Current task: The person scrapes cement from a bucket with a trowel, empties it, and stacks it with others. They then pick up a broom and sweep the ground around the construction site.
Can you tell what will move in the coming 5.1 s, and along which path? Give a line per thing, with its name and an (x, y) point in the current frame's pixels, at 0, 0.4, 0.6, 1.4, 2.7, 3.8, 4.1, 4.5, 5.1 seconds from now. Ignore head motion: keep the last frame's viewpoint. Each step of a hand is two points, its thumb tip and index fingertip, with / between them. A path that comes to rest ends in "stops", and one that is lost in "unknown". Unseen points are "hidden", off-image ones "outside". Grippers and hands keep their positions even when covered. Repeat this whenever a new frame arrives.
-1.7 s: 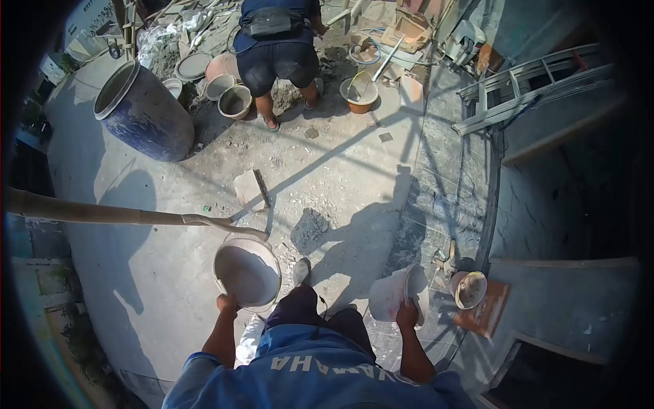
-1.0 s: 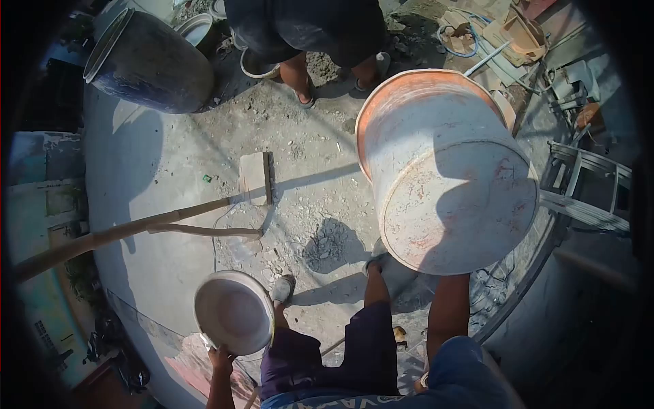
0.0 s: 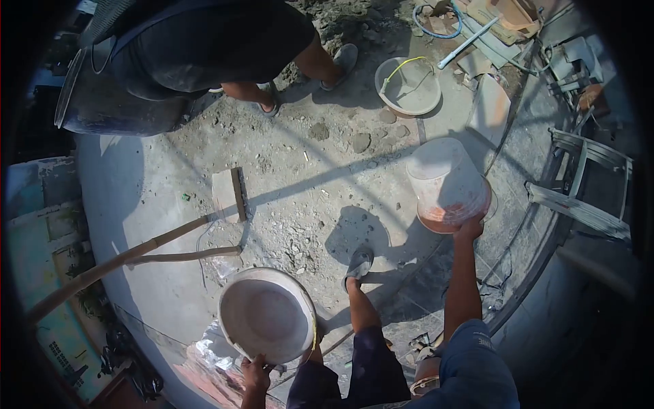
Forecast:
gray cement-coated bucket: (267, 316) (298, 309) (323, 313) (415, 317) hidden hidden hidden hidden hidden
white-stained orange bucket: (449, 186) (418, 275) (320, 370) (445, 261) (508, 124) stops
left hand: (263, 356)/(259, 349) (287, 348)/(280, 343) (284, 396)/(286, 382) (401, 325)/(406, 313) (461, 140)/(467, 138) (391, 405)/(408, 397) outside/(389, 405) outside outside
right hand: (483, 209)/(475, 209) (413, 366)/(420, 362) outside outside (388, 398)/(379, 398) outside outside outside outside

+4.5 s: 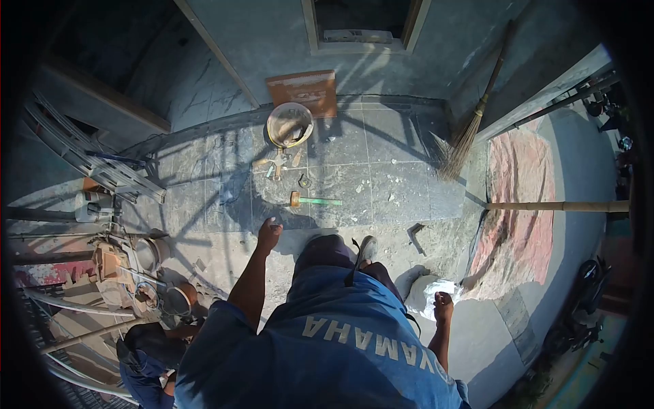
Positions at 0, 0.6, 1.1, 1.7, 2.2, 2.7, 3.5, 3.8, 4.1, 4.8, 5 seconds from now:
stick broom with wooden handle: (480, 107) (480, 107) (480, 107) (480, 107) (480, 107) (480, 107) (479, 92) (476, 116) (516, 165) (491, 263) (491, 255)
left hand: (282, 228)/(275, 221) (288, 292)/(276, 284) (292, 272)/(279, 260) (298, 258)/(286, 246) (270, 215)/(262, 206) (309, 206)/(305, 197) (393, 192)/(385, 190) (389, 196)/(381, 191) (362, 224)/(353, 217) (349, 225)/(341, 216) (355, 237)/(354, 233)
right hand: (438, 293)/(439, 294) (456, 254)/(456, 255) (455, 251)/(457, 252) (456, 271)/(458, 273) (428, 290)/(430, 293) (464, 261)/(473, 260) (496, 80)/(493, 78) (499, 96)/(499, 97) (551, 169)/(552, 169) (485, 294)/(479, 306) (487, 285)/(479, 297)

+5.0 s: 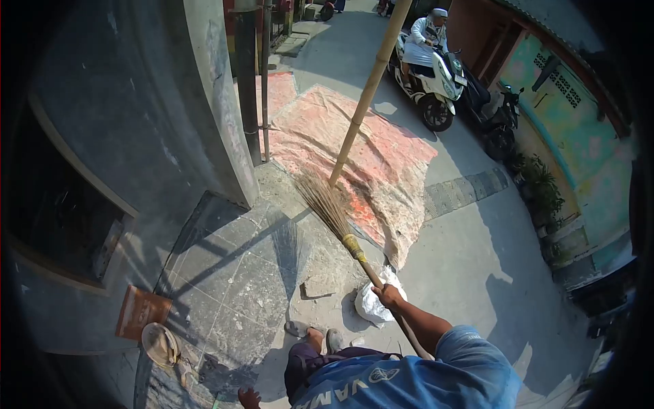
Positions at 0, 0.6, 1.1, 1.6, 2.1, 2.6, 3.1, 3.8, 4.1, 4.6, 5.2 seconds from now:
stick broom with wooden handle: (355, 248) (349, 264) (318, 236) (348, 327) (337, 302) (344, 296) (289, 266) (318, 345) (284, 294) (266, 329) (325, 326)
left hand: (253, 387)/(251, 382) (268, 396)/(261, 394) (301, 404)/(294, 404) (329, 401)/(322, 401) (338, 387)/(330, 387) (335, 384)/(326, 384) (335, 391)/(327, 392) (342, 396)/(335, 399) (345, 398)/(339, 401) (350, 403)/(346, 406) (383, 400)/(378, 403)
right hand: (371, 288)/(383, 296) (366, 300)/(377, 305) (331, 266)/(338, 267) (383, 331)/(388, 326) (367, 315)/(370, 313) (378, 304)/(382, 299) (319, 282)/(322, 281) (344, 323)/(342, 319) (318, 298)/(320, 294) (296, 328)/(296, 323) (363, 316)/(362, 310)

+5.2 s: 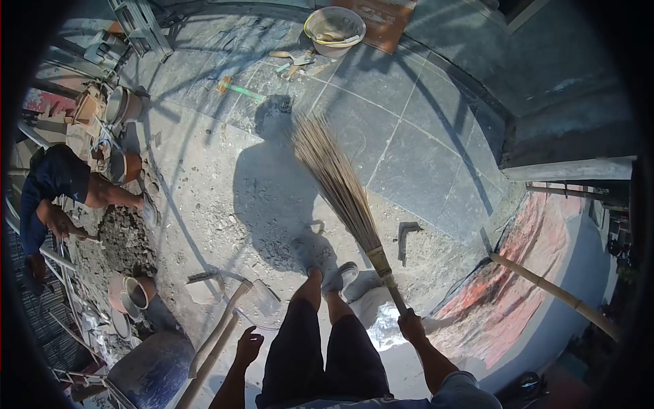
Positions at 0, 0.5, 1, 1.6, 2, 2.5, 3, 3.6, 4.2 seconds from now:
stick broom with wooden handle: (378, 260) (397, 262) (370, 328) (388, 351) (429, 366) (435, 391) (449, 369) (371, 342) (421, 351)
left hand: (262, 339)/(255, 329) (248, 344)/(244, 335) (229, 346)/(225, 332) (235, 337)/(232, 318) (306, 313)/(303, 287) (403, 284)/(406, 260) (394, 314)/(402, 290) (241, 327)/(237, 308) (207, 338)/(203, 322)
right hand: (399, 318)/(406, 316) (383, 314)/(390, 312) (369, 387)/(375, 386) (379, 406)/(385, 400) outside outside (410, 401)/(415, 400) (362, 382)/(370, 375) (391, 374)/(397, 369)

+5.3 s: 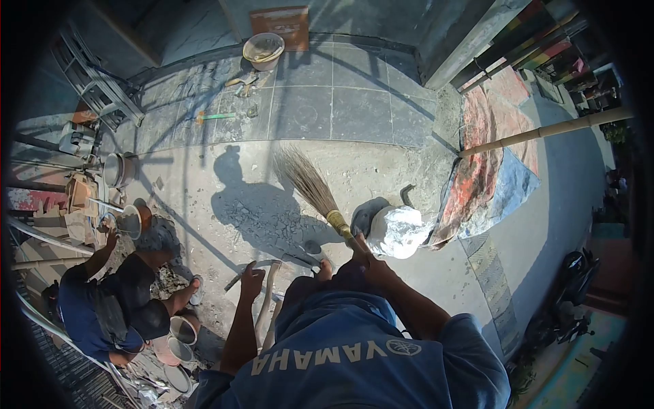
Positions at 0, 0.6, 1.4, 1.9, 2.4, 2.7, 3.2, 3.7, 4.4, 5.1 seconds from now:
stick broom with wooden handle: (338, 223) (373, 231) (392, 194) (322, 204) (340, 213) (340, 223) (362, 213) (365, 239) (392, 186) (304, 195)
left hand: (263, 272)/(254, 262) (268, 271)/(260, 262) (267, 267)/(258, 259) (261, 288)/(251, 280) (262, 290)/(253, 282) (265, 292)/(255, 285) (267, 288)/(257, 281) (269, 282)/(261, 275) (267, 264)/(257, 256) (301, 262)/(292, 244)
right hand: (364, 271)/(370, 255) (388, 269)/(391, 261) (393, 225)/(398, 219) (335, 236)/(340, 228) (369, 259)/(372, 246) (353, 252)/(356, 244) (390, 255)/(392, 244) (389, 284)/(392, 270) (389, 216)/(396, 209) (318, 225)/(323, 215)

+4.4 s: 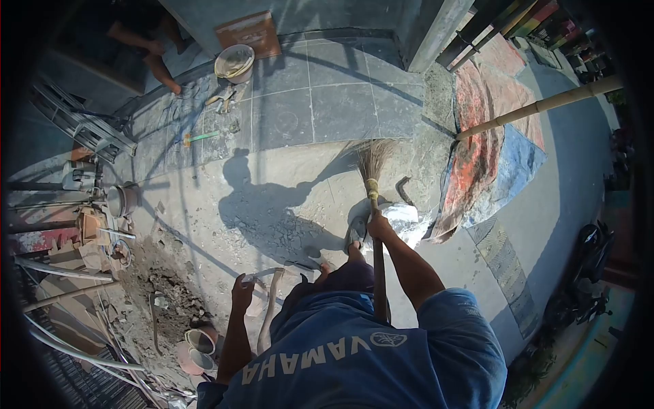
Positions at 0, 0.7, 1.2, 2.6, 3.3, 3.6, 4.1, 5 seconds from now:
stick broom with wooden handle: (372, 190) (278, 214) (308, 228) (244, 196) (248, 193) (266, 201) (270, 200) (303, 200)
left hand: (253, 283)/(245, 275) (273, 285)/(264, 269) (258, 289)/(250, 280) (292, 322)/(285, 323) (303, 328)/(297, 329) (296, 326)/(289, 326) (289, 323)/(282, 322) (294, 328)/(285, 326)
right hand: (371, 223)/(379, 214) (295, 243)/(300, 231) (347, 268)/(346, 246) (279, 192)/(268, 183) (293, 194)/(277, 184) (304, 201)/(293, 189) (309, 205)/(295, 193) (335, 215)/(330, 207)

